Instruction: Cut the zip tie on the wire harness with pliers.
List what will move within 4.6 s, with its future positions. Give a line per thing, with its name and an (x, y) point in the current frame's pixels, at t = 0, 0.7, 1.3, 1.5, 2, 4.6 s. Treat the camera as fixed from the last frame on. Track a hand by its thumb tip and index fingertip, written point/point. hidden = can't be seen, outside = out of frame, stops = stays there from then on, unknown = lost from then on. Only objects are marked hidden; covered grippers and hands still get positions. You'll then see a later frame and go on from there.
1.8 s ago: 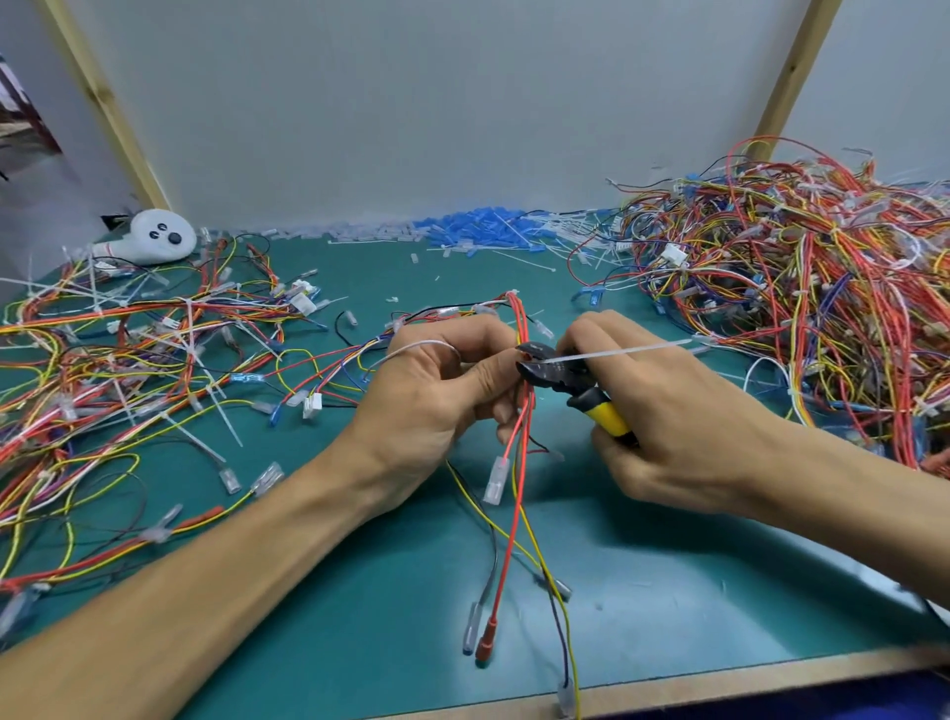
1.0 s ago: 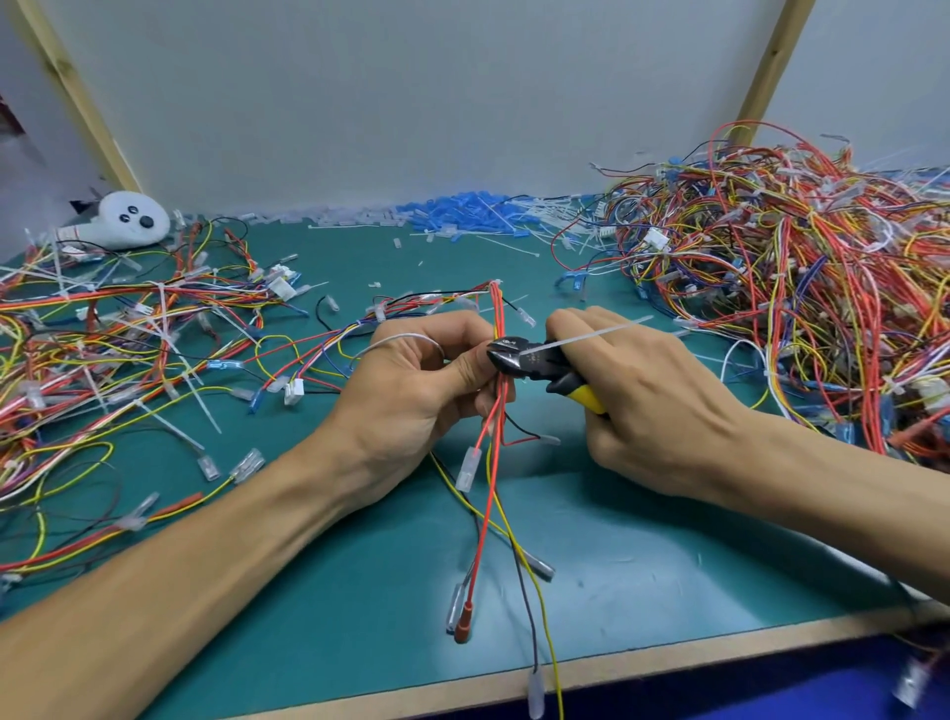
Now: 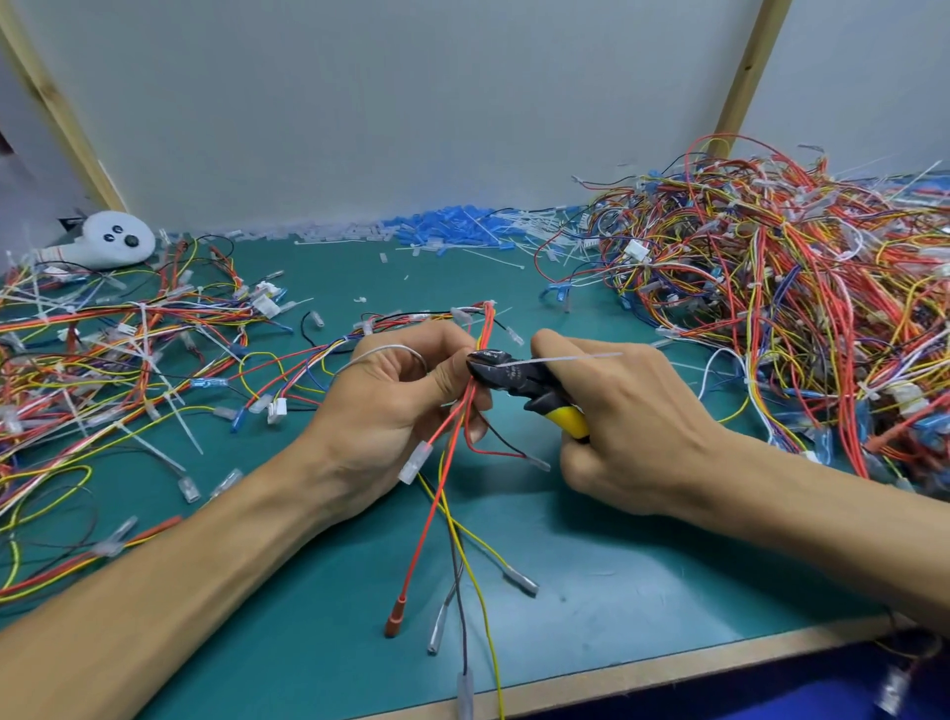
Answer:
left hand: (479, 361)/(492, 376) (483, 352)/(487, 364) (490, 359)/(489, 375) (484, 365)/(492, 378) (476, 353)/(466, 366) unknown
right hand: (575, 415)/(568, 388) (568, 404)/(549, 372) (562, 427)/(552, 393) (570, 428)/(553, 398) (566, 430)/(563, 395) unknown

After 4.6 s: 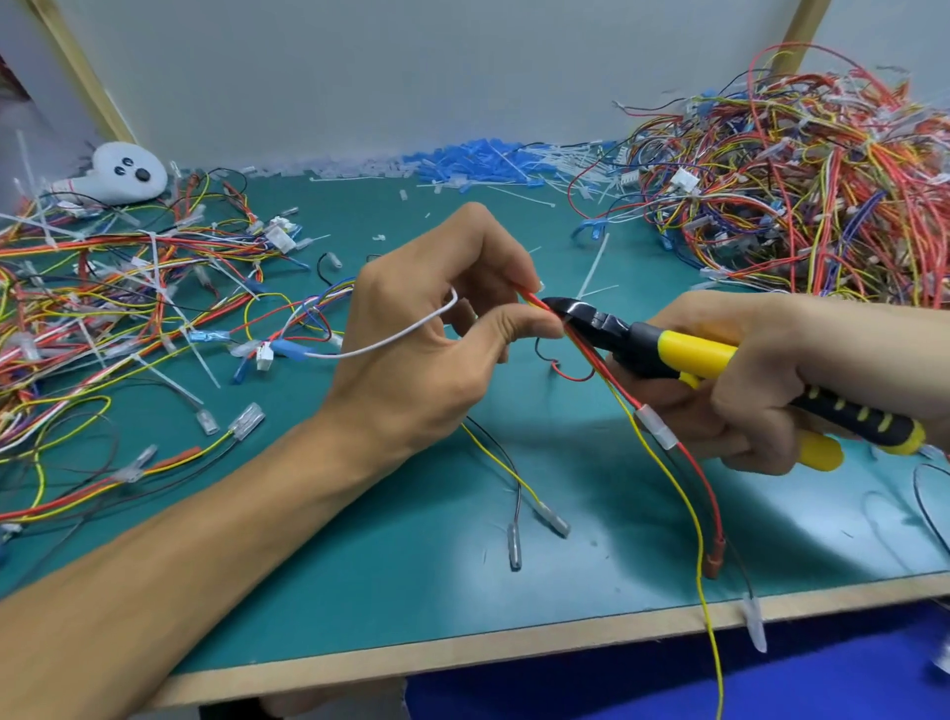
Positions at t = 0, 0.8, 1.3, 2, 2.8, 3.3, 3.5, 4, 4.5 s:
yellow and black cutting pliers: hidden hidden (713, 264) (728, 229) (770, 189) (796, 158) (746, 193) (665, 259) (619, 298)
multicolored wire harness: hidden hidden (474, 238) (573, 217) (533, 200) (509, 188) (508, 199) (497, 194) (531, 193)

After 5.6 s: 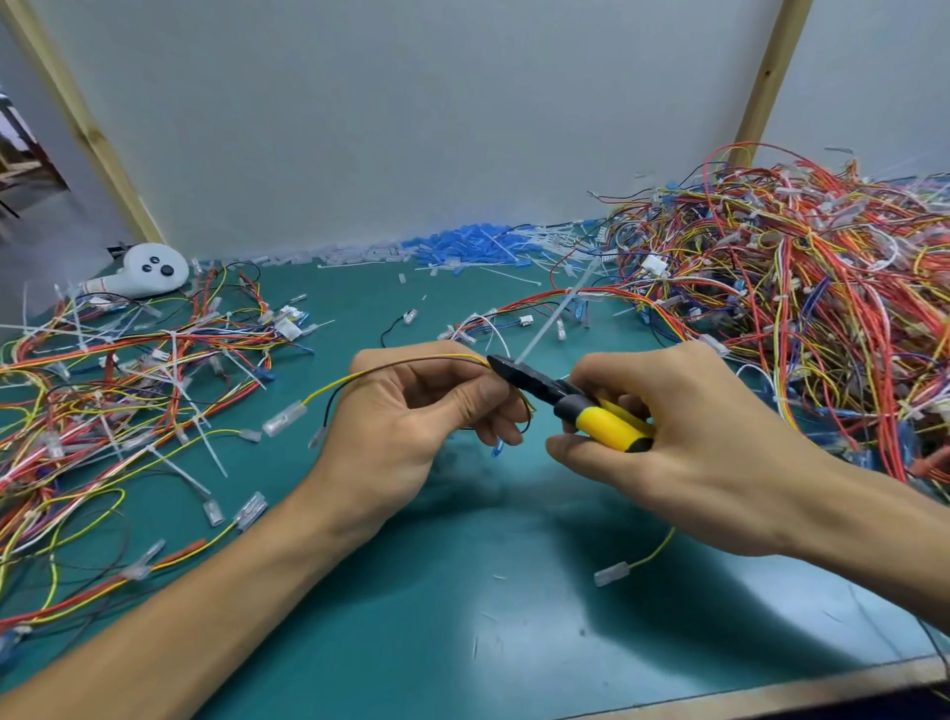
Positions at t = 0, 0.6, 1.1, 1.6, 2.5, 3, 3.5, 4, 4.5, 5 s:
yellow and black cutting pliers: (586, 413) (584, 418) (582, 421) (581, 426) (593, 418) (601, 424) (591, 431) (583, 429) (596, 436) (594, 423)
multicolored wire harness: (512, 312) (486, 319) (495, 314) (496, 315) (503, 315) (505, 317) (501, 319) stops
left hand: (502, 377)/(508, 390) (506, 369)/(509, 405) (509, 376)/(513, 411) (474, 343)/(504, 414) (482, 336)/(517, 396) (486, 341)/(522, 397) (482, 351)/(507, 410) (475, 347)/(502, 408) (484, 355)/(509, 415) (475, 346)/(506, 400)
right hand: (552, 438)/(608, 440) (535, 447)/(566, 481) (529, 452)/(561, 479) (536, 460)/(598, 460) (541, 477)/(595, 463) (565, 488)/(616, 463) (541, 476)/(595, 476) (527, 481)/(590, 468) (550, 496)/(623, 466) (540, 469)/(590, 456)

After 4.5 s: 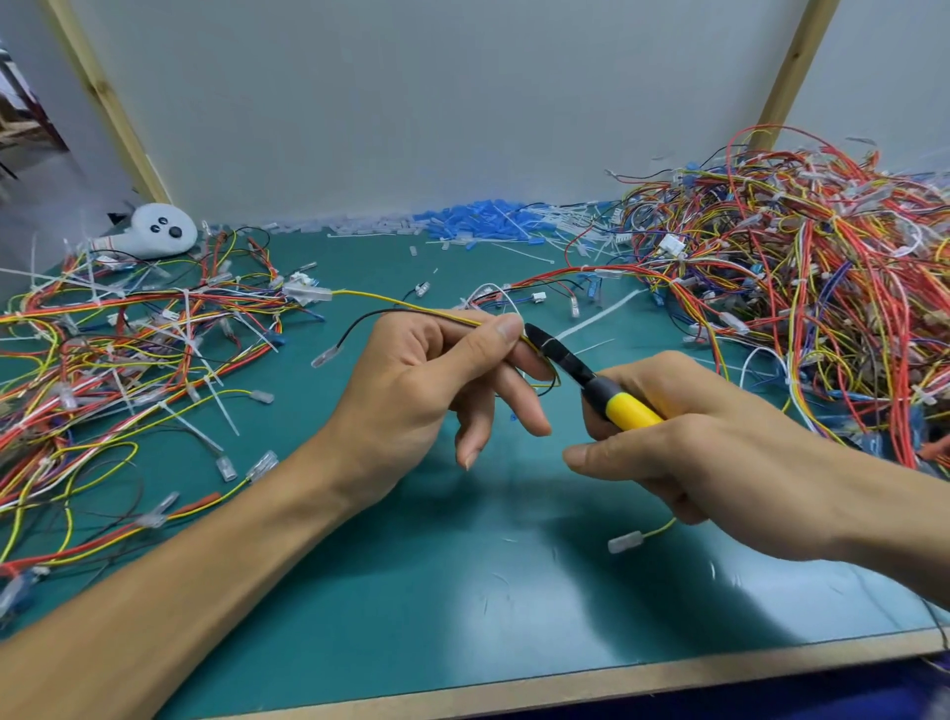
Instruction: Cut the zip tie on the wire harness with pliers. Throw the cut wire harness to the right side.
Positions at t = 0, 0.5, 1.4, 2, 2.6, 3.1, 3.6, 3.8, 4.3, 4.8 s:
yellow and black cutting pliers: (615, 404) (612, 392) (622, 401) (622, 408) (655, 344) (700, 292) (546, 276) (523, 259) (719, 81) outside
multicolored wire harness: (522, 285) (520, 286) (524, 283) (530, 289) (529, 284) (515, 277) (448, 258) (450, 230) (678, 161) (919, 89)
left hand: (505, 321)/(526, 382) (496, 311)/(523, 367) (501, 313)/(526, 372) (501, 315)/(523, 378) (485, 311)/(510, 369) (461, 352)/(468, 285) (406, 285)/(417, 252) (384, 252)/(392, 205) (375, 243)/(345, 213) (390, 264)/(372, 230)
right hand: (568, 459)/(639, 435) (558, 433)/(606, 426) (631, 480)/(648, 429) (648, 480)/(652, 428) (641, 423)/(664, 385) (662, 317)/(656, 296) (543, 290)/(540, 257) (508, 277)/(532, 255) unknown

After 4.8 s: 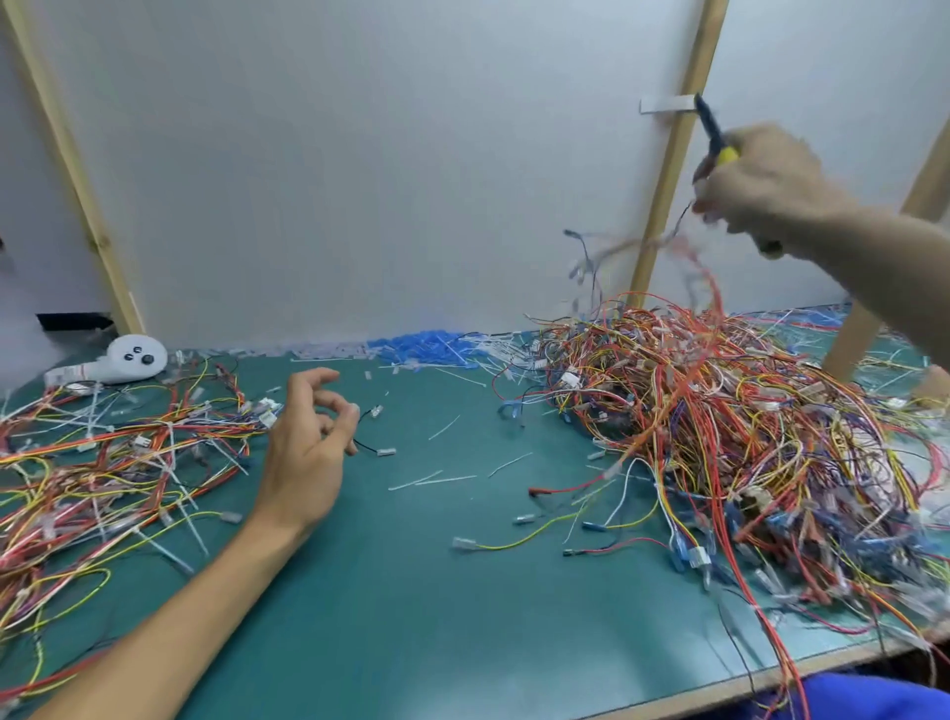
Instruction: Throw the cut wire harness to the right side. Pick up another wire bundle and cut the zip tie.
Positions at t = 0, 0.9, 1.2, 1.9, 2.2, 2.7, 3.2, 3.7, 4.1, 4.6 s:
yellow and black cutting pliers: (727, 157) (440, 422) (374, 426) (567, 334) (538, 452) (535, 454) (536, 453) (535, 453) (526, 450) (521, 505)
multicolored wire harness: (695, 297) (631, 400) (631, 400) hidden hidden hidden hidden hidden hidden hidden
multicolored wire harness: hidden outside outside outside outside (113, 462) (23, 294) (305, 223) (368, 456) (329, 338)
left hand: (354, 405)/(340, 376) (326, 427)/(342, 404) (312, 419)/(322, 394) (349, 431)/(363, 413) (345, 444)/(350, 423) (133, 426)/(120, 426) (75, 205)/(70, 174) (341, 150)/(345, 144) (385, 428)/(382, 418) (386, 289)/(390, 286)
right hand: (713, 176)/(691, 172) (438, 430)/(446, 434) (372, 436)/(386, 431) (539, 347)/(554, 358) (521, 466)/(547, 463) (521, 466)/(546, 461) (524, 461)/(546, 457) (523, 461)/(546, 455) (514, 453)/(530, 440) (520, 530)/(543, 520)

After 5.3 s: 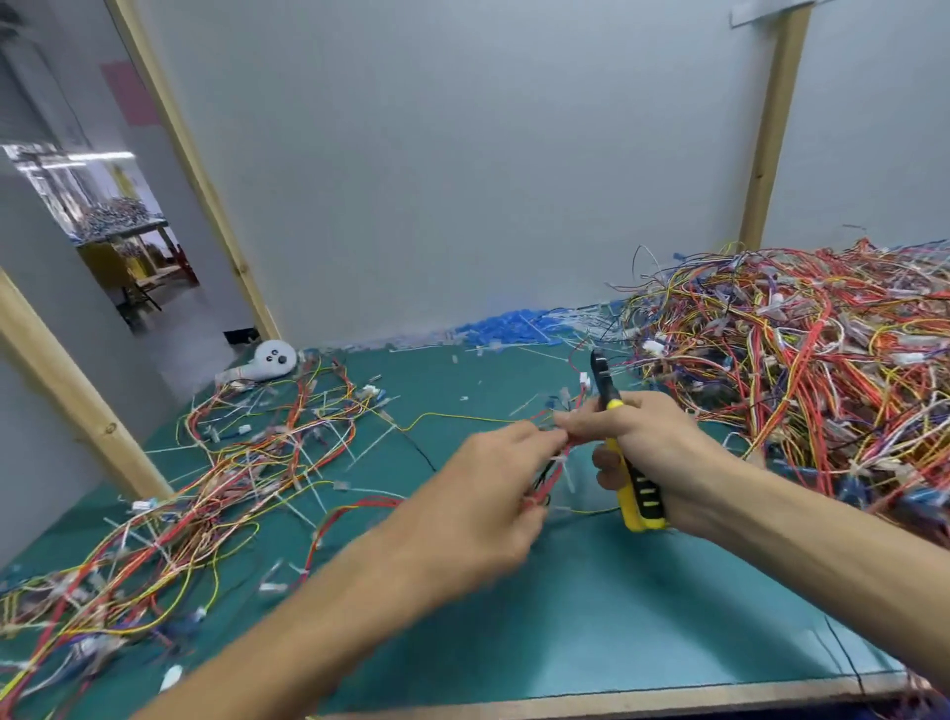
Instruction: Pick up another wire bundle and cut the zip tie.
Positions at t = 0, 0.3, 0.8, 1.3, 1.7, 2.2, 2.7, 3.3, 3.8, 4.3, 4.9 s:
yellow and black cutting pliers: (619, 430) (672, 387) (675, 390) (577, 465) (569, 460) (575, 393) (570, 426) (623, 401) (653, 380) (637, 399) (582, 449)
multicolored wire harness: (552, 472) (594, 457) (636, 467) (547, 474) (521, 443) (462, 470) (490, 478) (551, 486) (518, 479) (497, 445) (515, 454)
left hand: (534, 498)/(573, 439) (398, 502)/(407, 490) (511, 659)/(498, 682) (541, 386)/(554, 414) (490, 414)/(500, 357) (483, 407)/(485, 369) (505, 407)/(491, 380) (557, 463)/(560, 477) (522, 452)/(531, 462) (477, 389)/(493, 395) (489, 397)/(508, 387)
right hand: (552, 421)/(578, 420) (608, 389)/(642, 383) (615, 385)/(643, 384) (525, 487)/(526, 466) (527, 471)/(552, 452) (531, 376)/(542, 371) (514, 425)/(511, 431) (568, 390)/(569, 389) (605, 386)/(608, 386) (581, 379)/(592, 404) (523, 426)/(535, 450)

